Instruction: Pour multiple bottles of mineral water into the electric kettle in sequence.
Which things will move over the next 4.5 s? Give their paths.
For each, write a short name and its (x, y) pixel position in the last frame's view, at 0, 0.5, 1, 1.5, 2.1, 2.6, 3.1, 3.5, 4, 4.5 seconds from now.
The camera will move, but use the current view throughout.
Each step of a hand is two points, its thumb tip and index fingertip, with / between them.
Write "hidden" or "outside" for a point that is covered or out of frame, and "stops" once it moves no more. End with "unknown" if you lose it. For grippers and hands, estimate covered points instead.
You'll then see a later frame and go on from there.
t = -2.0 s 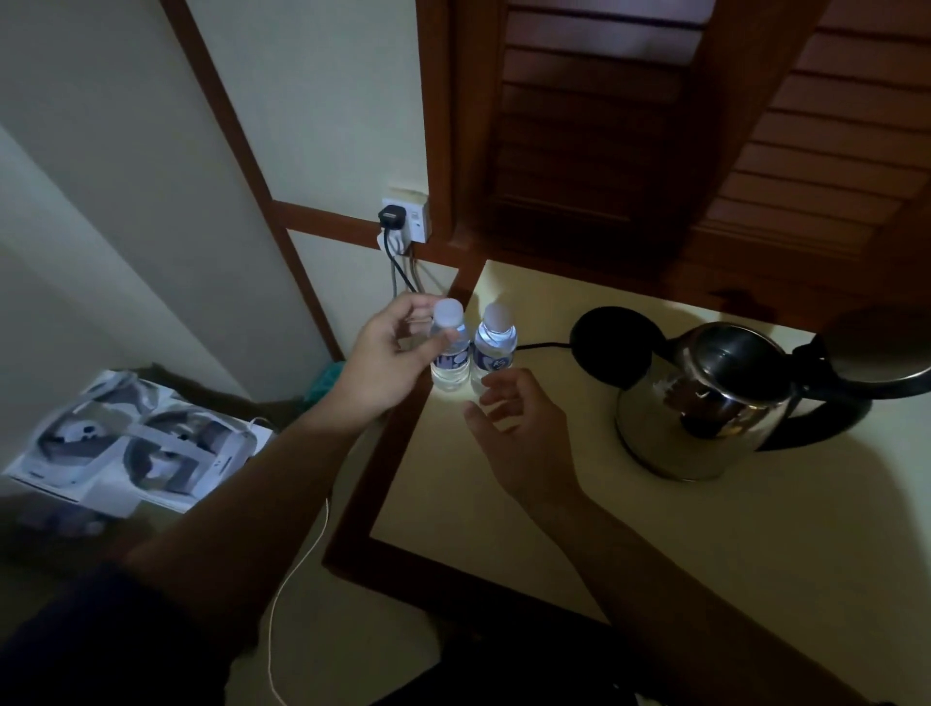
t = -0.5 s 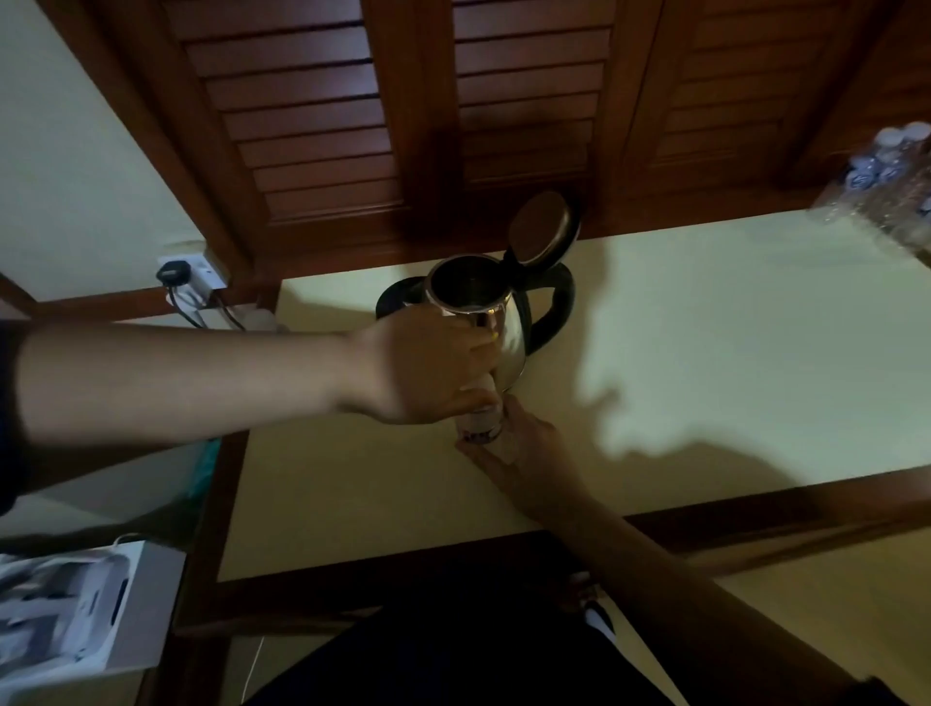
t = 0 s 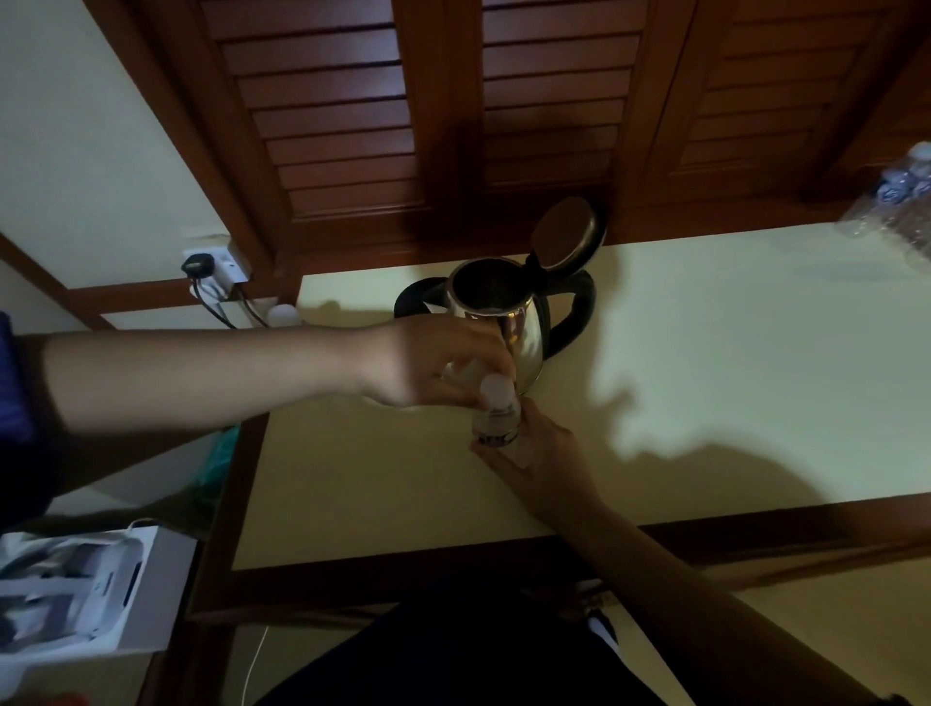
small clear water bottle with blue label: (496, 424) (494, 417) (526, 420) (542, 350) (540, 317) (548, 310) (534, 294) (522, 285) (516, 278) (524, 280)
white bottle cap: (496, 389) (491, 372) (465, 418) (445, 454) stops
left hand: (490, 402)/(498, 374) (511, 369)/(471, 380) (467, 468)/(445, 422) (479, 351)/(448, 302) (471, 350)/(454, 325) (471, 351)/(454, 325) (472, 350)/(453, 321) stops
right hand: (474, 442)/(499, 402) (472, 439)/(499, 400) (500, 441)/(527, 403) (512, 375)/(555, 314) (522, 339)/(540, 267) (543, 334)/(540, 261) (537, 315)/(541, 260) (526, 282)/(532, 250) (515, 272)/(514, 243) (532, 302)/(524, 252)

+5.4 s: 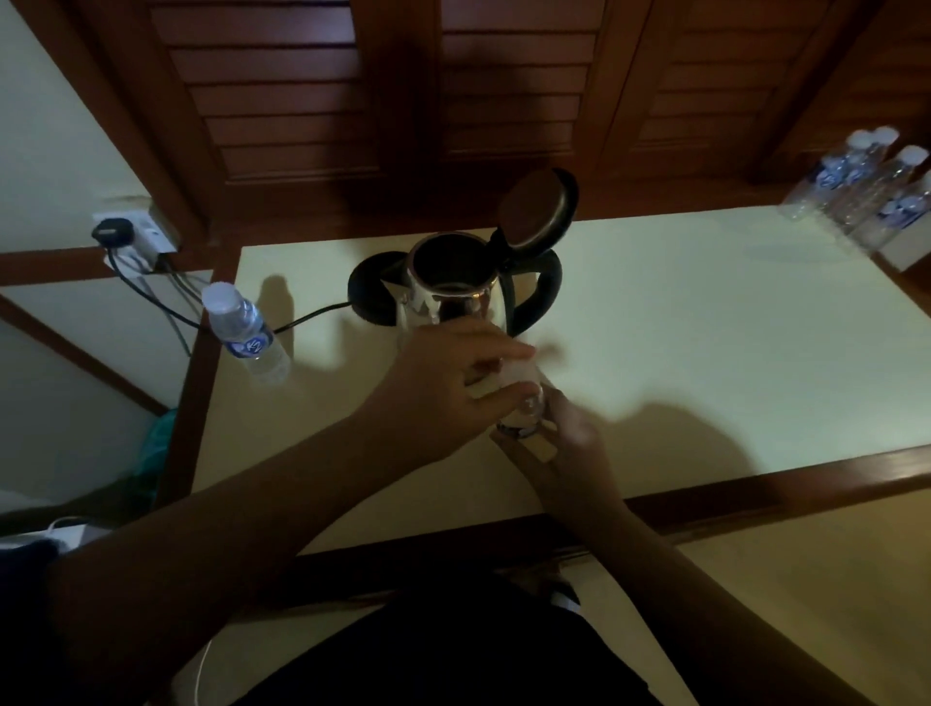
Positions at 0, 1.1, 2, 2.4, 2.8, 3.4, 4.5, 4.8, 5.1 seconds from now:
small clear water bottle with blue label: (521, 409) outside (840, 225) (832, 223) (838, 209) (834, 202) hidden hidden hidden
white bottle cap: (518, 374) outside (875, 187) (861, 189) (871, 170) (867, 163) hidden hidden hidden
left hand: (530, 383)/(529, 343) outside/(889, 311) (805, 251)/(780, 231) (842, 251)/(805, 232) (850, 238)/(819, 220) (835, 236)/(806, 215) (484, 420)/(475, 386) (328, 440)/(315, 404) (219, 384)/(186, 363)
right hand: (498, 432)/(520, 382) (898, 365)/(878, 317) (826, 239)/(860, 223) (864, 299)/(877, 278) (863, 298)/(879, 273) (857, 302)/(875, 276) (537, 403)/(517, 376) (371, 442)/(361, 390) (263, 398)/(274, 332)

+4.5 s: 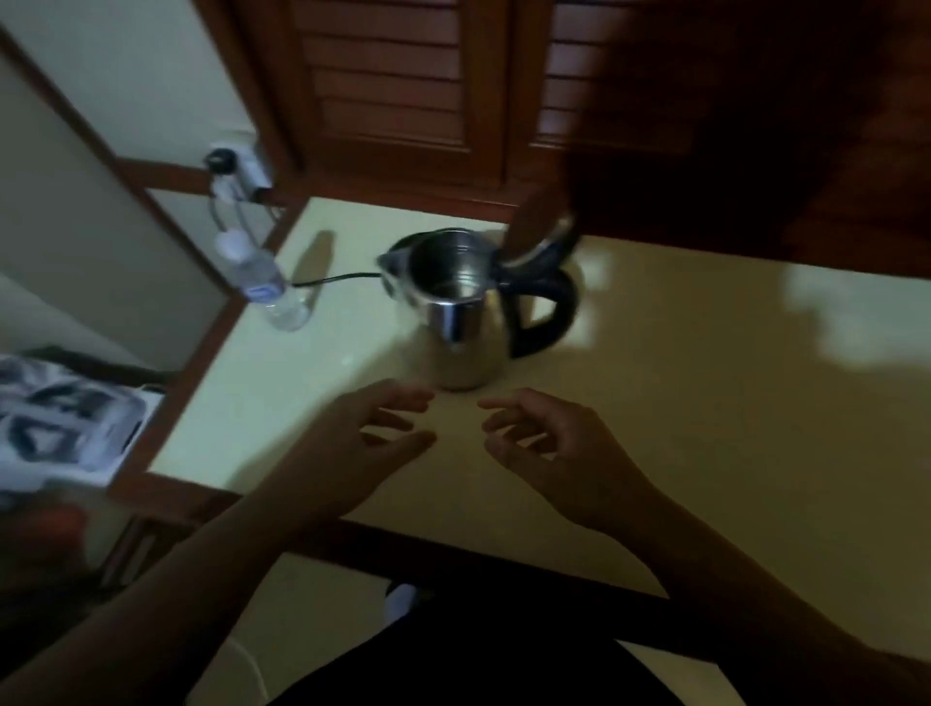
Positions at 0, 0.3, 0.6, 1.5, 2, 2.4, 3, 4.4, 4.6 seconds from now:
small clear water bottle with blue label: (265, 284) (265, 284) (265, 284) (320, 366) (438, 411) (440, 416) (449, 409) (518, 335) (520, 328)
white bottle cap: (233, 245) (233, 245) (233, 245) (289, 333) (412, 387) (416, 389) (402, 348) hidden hidden
left hand: (428, 438)/(434, 400) (277, 404)/(278, 367) (201, 324)/(185, 297) (273, 352)/(302, 314) (422, 399)/(422, 366) (442, 404)/(412, 370) (428, 350)/(406, 338) (426, 338)/(413, 291) (423, 337)/(409, 294)
right hand: (491, 440)/(481, 404) (312, 420)/(330, 366) (247, 346)/(276, 287) (283, 384)/(307, 346) (404, 423)/(430, 379) (404, 427)/(434, 386) (403, 430)/(443, 389) (475, 366)/(515, 296) (484, 363)/(512, 289)

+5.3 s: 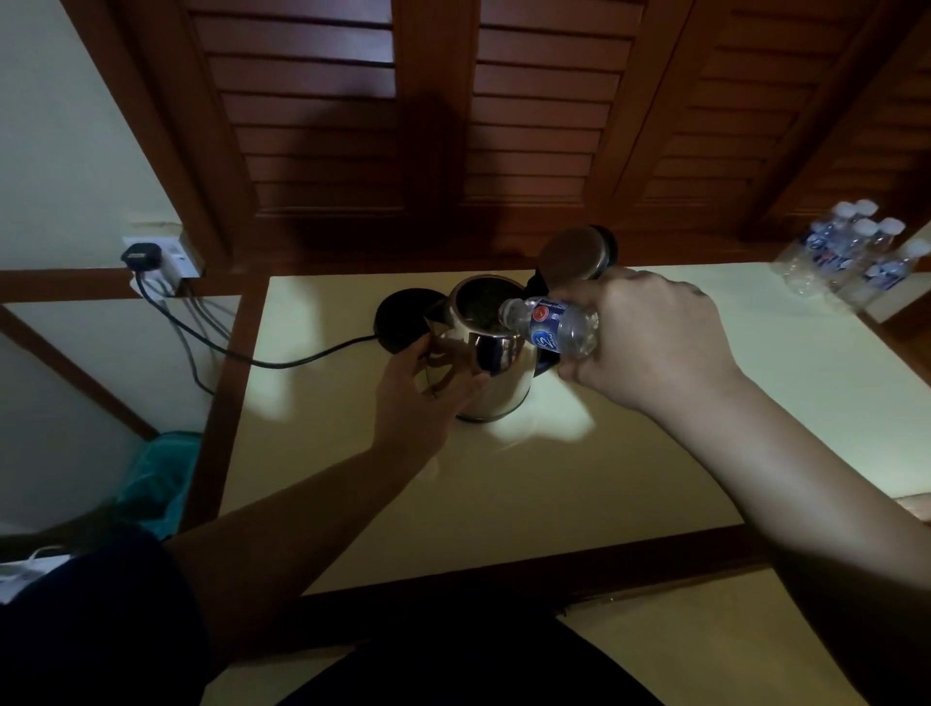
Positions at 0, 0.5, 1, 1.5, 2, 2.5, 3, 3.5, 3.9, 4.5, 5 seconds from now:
small clear water bottle with blue label: (556, 326) (534, 313) (526, 302) (525, 302) (548, 398) (547, 441) (551, 439) (545, 438) (555, 443) (652, 430) (827, 421)
white bottle cap: hidden (428, 469) (428, 469) (428, 469) (468, 450) (512, 429) (563, 406) (563, 409) (572, 408) (725, 398) (829, 392)
left hand: (482, 375)/(461, 346) (483, 371)/(450, 337) (483, 376)/(457, 341) (480, 378)/(458, 345) (444, 435)/(419, 389) (458, 458)/(445, 433) (583, 416)/(558, 383) (570, 422)/(564, 399) (590, 410)/(552, 376) (671, 390)/(607, 402) (849, 401)/(843, 372)
right hand: (556, 351)/(552, 296) (559, 338)/(549, 295) (543, 311)/(532, 274) (535, 308)/(528, 270) (528, 434)/(536, 382) (518, 469)/(547, 424) (519, 456)/(534, 418) (513, 460)/(533, 420) (519, 463)/(534, 430) (623, 452)/(646, 409) (824, 447)/(797, 409)

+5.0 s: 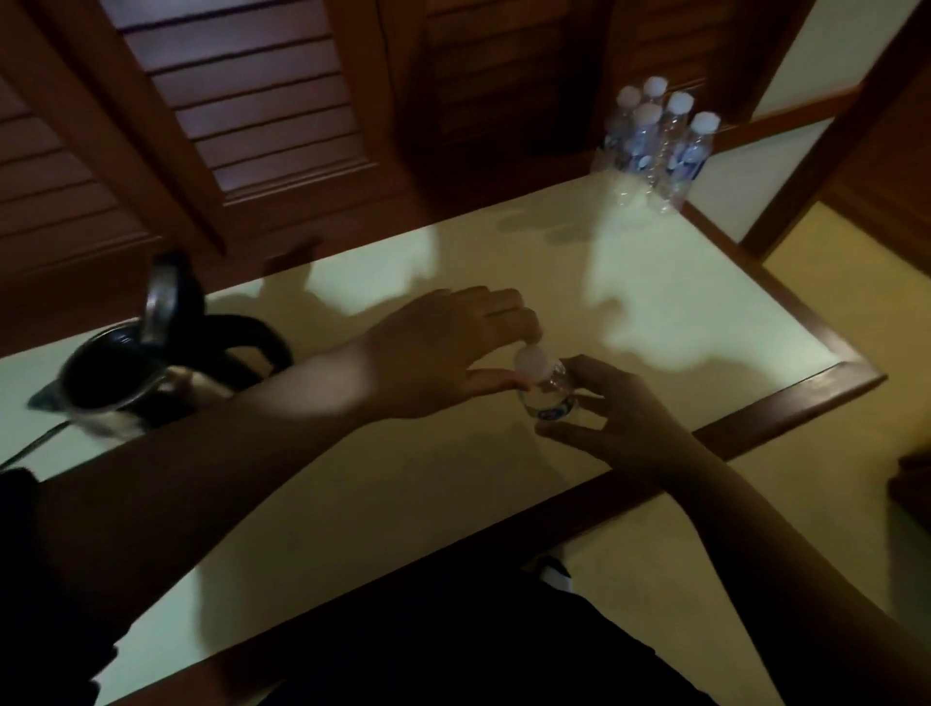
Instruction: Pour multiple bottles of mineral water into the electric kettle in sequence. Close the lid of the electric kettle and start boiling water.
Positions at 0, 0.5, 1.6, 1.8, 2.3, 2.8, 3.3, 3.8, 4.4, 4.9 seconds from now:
small clear water bottle with blue label: (547, 390) (688, 249) (650, 182) (648, 180) (647, 174) hidden hidden hidden hidden hidden
white bottle cap: (532, 360) (701, 215) (657, 148) (654, 146) (652, 140) hidden hidden hidden hidden hidden
steel electric kettle with black handle and hinged lid: (145, 387) (145, 387) (145, 387) (145, 387) (145, 387) (145, 387) (145, 387) (165, 408) (162, 404) (175, 400)
left hand: (530, 376)/(536, 335) (621, 300)/(587, 271) (659, 210)/(634, 196) (657, 208)/(627, 195) (648, 224)/(609, 194) (446, 321)/(421, 291) (168, 484)/(118, 445) (130, 459)/(59, 431) (140, 457)/(56, 417) (159, 453)/(63, 405)
right hand: (541, 426)/(537, 375) (671, 278)/(697, 243) (682, 286)/(691, 239) (681, 287)/(691, 239) (678, 287)/(686, 245) (481, 324)/(466, 275) (235, 368)/(235, 295) (99, 382)/(62, 316) (137, 355)/(119, 312) (213, 334)/(213, 329)

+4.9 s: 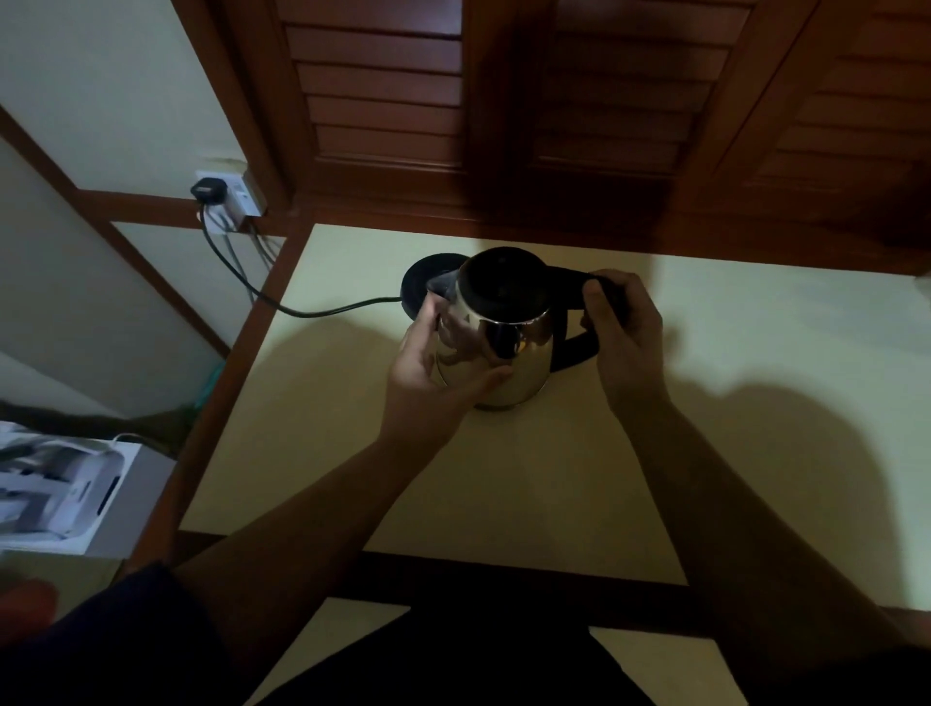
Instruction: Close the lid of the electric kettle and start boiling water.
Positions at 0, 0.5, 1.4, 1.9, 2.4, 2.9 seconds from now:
steel electric kettle with black handle and hinged lid: (498, 329) (483, 303) (443, 224) (448, 234) stops
left hand: (503, 374)/(434, 295) (471, 348)/(435, 270) (439, 242)/(384, 176) (446, 265)/(394, 200) stops
right hand: (587, 292)/(581, 287) (565, 245)/(566, 266) (510, 165)/(510, 183) (527, 179)/(516, 202) (538, 176)/(517, 192) (523, 173)/(510, 197)

